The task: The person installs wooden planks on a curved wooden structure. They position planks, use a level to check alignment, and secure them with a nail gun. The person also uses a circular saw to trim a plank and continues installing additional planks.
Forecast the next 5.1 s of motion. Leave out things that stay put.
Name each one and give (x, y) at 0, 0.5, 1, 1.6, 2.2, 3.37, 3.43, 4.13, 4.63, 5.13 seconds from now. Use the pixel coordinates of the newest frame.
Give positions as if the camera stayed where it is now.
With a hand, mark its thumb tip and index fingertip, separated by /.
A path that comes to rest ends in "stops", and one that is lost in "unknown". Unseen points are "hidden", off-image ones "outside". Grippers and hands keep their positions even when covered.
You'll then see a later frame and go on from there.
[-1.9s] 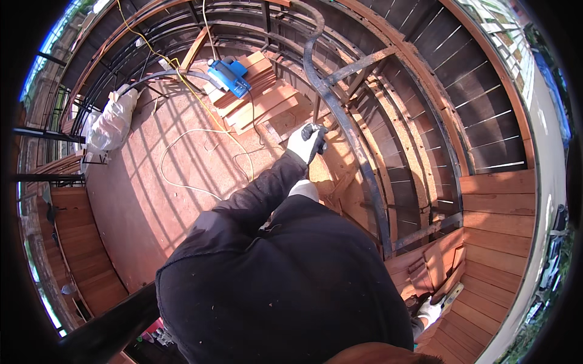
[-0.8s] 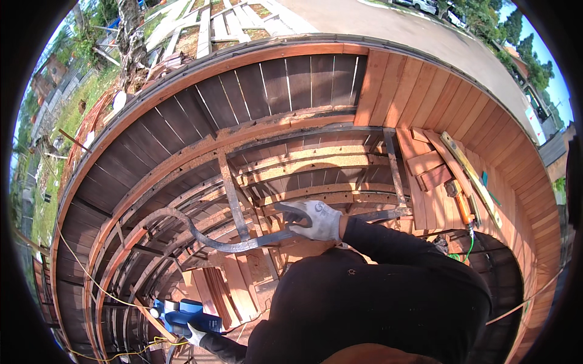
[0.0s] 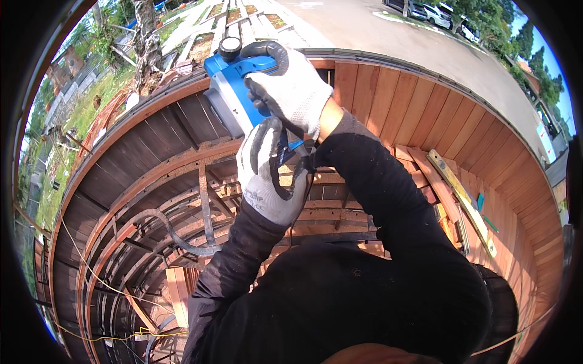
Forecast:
blue electric planer: (248, 96) (371, 27) (364, 47) (356, 50) (349, 48) (348, 40) (356, 43) (320, 49) (330, 45) (378, 57)
left hand: (297, 164)/(276, 129) (337, 232)/(338, 235) (282, 238)/(281, 240) (282, 238)/(283, 240) (284, 237)/(284, 239) (289, 238)/(286, 238) stops
right hand: (249, 80)/(246, 59) (385, 5)/outside (382, 25)/(371, 13) (369, 30)/(355, 21) (361, 31)/(349, 23) (356, 18)/(346, 11) (367, 20)/(358, 12) (324, 27)/(317, 22) (332, 20)/(329, 14) (393, 36)/(385, 24)

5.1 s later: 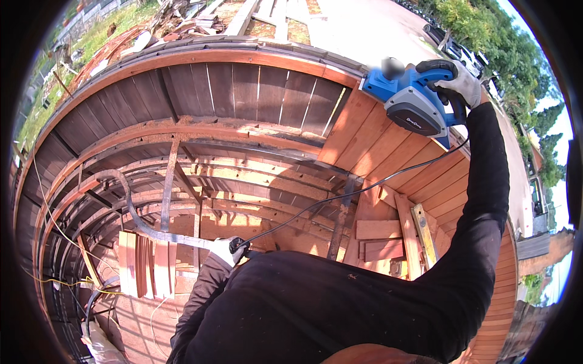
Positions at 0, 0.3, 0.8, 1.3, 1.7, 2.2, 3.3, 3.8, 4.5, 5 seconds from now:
blue electric planer: (413, 102) (394, 88) (327, 60) (388, 88) (368, 81) (348, 67) (344, 64) (398, 97) (340, 63) (393, 81)
right hand: (438, 83)/(435, 65) (414, 64)/(409, 51) (337, 35)/(336, 23) (406, 67)/(400, 45) (385, 58)/(381, 43) (348, 42)/(353, 32) (348, 42)/(350, 31) (415, 71)/(408, 53) (350, 37)/(349, 26) (411, 61)/(405, 47)

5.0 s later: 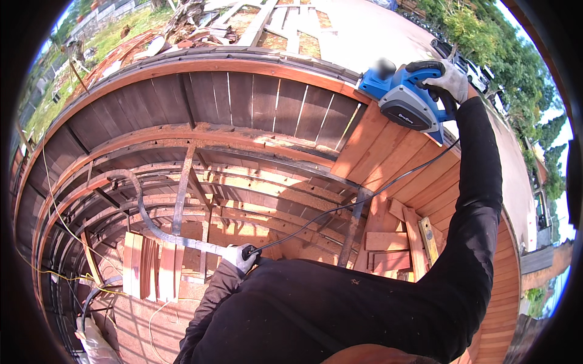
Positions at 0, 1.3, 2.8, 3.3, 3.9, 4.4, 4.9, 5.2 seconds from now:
blue electric planer: (406, 98) (400, 93) (380, 79) (413, 77) (391, 91) (361, 65) (427, 113) (405, 95)
right hand: (423, 80)/(417, 66) (414, 69)/(409, 58) (393, 55)/(385, 45) (430, 57)/(422, 44) (408, 66)/(404, 53) (373, 41)/(374, 32) (445, 93)/(444, 81) (421, 73)/(419, 63)

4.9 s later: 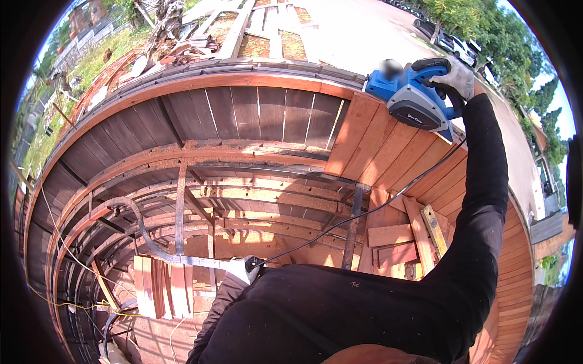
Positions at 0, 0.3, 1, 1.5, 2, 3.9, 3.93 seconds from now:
blue electric planer: (414, 99) (389, 85) (376, 61) (395, 89) (379, 83) (367, 56) (367, 57)
left hand: (261, 264)/(259, 263) (261, 263)/(258, 263) (261, 263)/(258, 262) (261, 263)/(258, 263) (262, 265)/(261, 263) (239, 270)/(241, 269) (234, 272)/(237, 271)
right hand: (432, 76)/(429, 64) (403, 59)/(399, 48) (391, 37)/(386, 26) (410, 65)/(406, 55) (394, 52)/(389, 41) (380, 15)/(371, 3) (383, 12)/outside

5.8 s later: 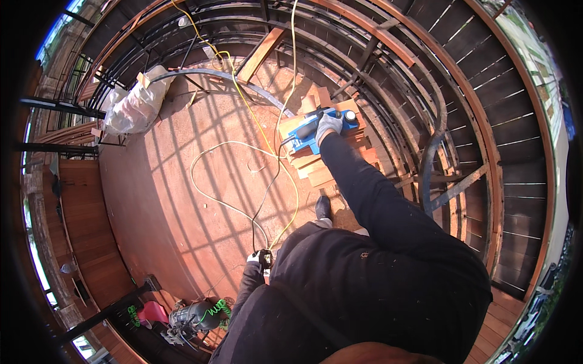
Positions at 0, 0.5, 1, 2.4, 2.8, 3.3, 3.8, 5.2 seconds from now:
blue electric planer: (317, 130) (316, 134) (346, 136) (346, 136) (346, 136) (346, 136) hidden hidden
long reddish wooden plank: (449, 340) (449, 340) (449, 340) (443, 346) (440, 345) (464, 309) (488, 254) (499, 263)
left hand: (266, 251)/(269, 251) (263, 224)/(265, 223) (329, 189)/(325, 192) (427, 273)/(425, 265) (423, 268)/(419, 264) (464, 296)/(467, 295) (490, 265)/(496, 263) (527, 257)/(524, 268)
right hand: (320, 112)/(332, 111) (308, 128)/(329, 119) (409, 240)/(419, 230) (432, 354)/(434, 359) (431, 349)/(437, 355) (449, 327)/(455, 319) (435, 310)/(442, 312) (434, 308)/(441, 311)

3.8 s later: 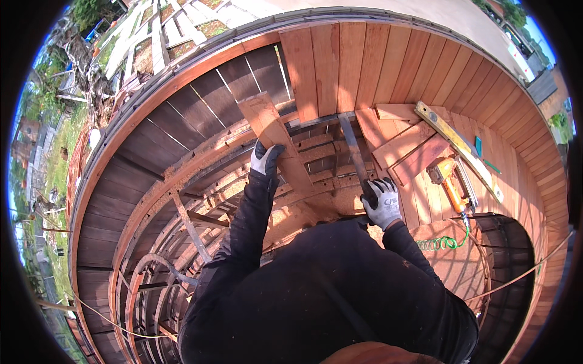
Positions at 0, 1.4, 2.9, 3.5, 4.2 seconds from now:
long reddish wooden plank: (276, 141) (276, 126) (274, 81) stops
left hand: (280, 147)/(277, 133) (234, 103)/(260, 85) (285, 81)/(282, 75) stops

